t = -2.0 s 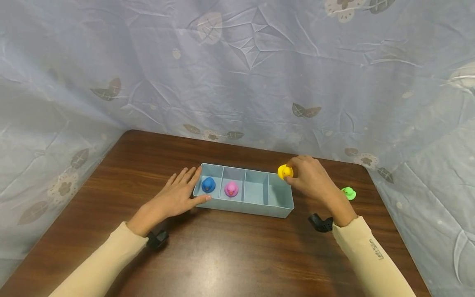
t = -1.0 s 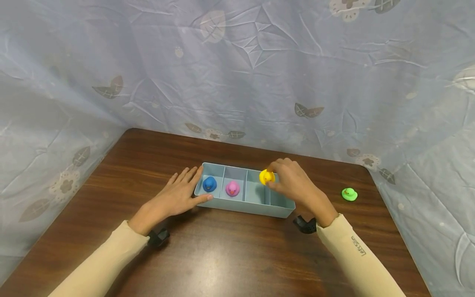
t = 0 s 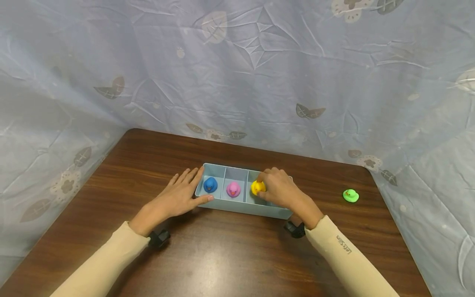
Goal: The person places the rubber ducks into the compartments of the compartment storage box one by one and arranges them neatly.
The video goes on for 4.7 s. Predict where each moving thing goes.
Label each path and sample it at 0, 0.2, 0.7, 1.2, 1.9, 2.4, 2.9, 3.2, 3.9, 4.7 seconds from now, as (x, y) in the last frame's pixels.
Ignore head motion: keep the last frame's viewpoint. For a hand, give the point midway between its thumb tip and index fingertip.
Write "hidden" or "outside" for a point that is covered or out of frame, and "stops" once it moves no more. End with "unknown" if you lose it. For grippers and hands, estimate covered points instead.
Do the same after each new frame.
right hand: (257, 188) (255, 189) (256, 193) (254, 191) (257, 183) (270, 177) (283, 177) (291, 176) (309, 176) (328, 180)

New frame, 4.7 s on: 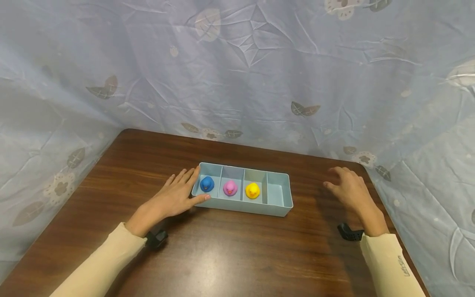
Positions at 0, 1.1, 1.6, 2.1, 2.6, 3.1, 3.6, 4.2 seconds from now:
green rubber duck: hidden (346, 191) (346, 192) (346, 191) (345, 191) (346, 190) (342, 186) (331, 179)
right hand: (324, 177) (342, 184) (347, 187) (343, 185) (344, 187) (343, 188) (340, 183) (327, 178)

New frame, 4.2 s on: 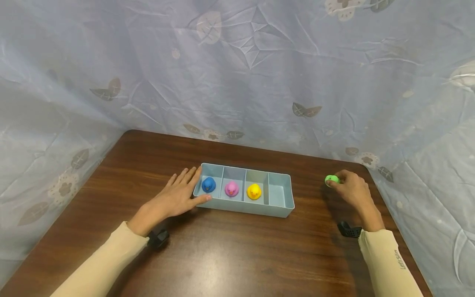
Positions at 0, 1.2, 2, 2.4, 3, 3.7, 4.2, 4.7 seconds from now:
green rubber duck: (332, 180) (308, 171) (297, 173) (292, 176) (286, 182) (279, 186) (277, 196) (276, 201)
right hand: (329, 179) (305, 172) (295, 174) (290, 178) (283, 183) (276, 188) (275, 189) (276, 196)

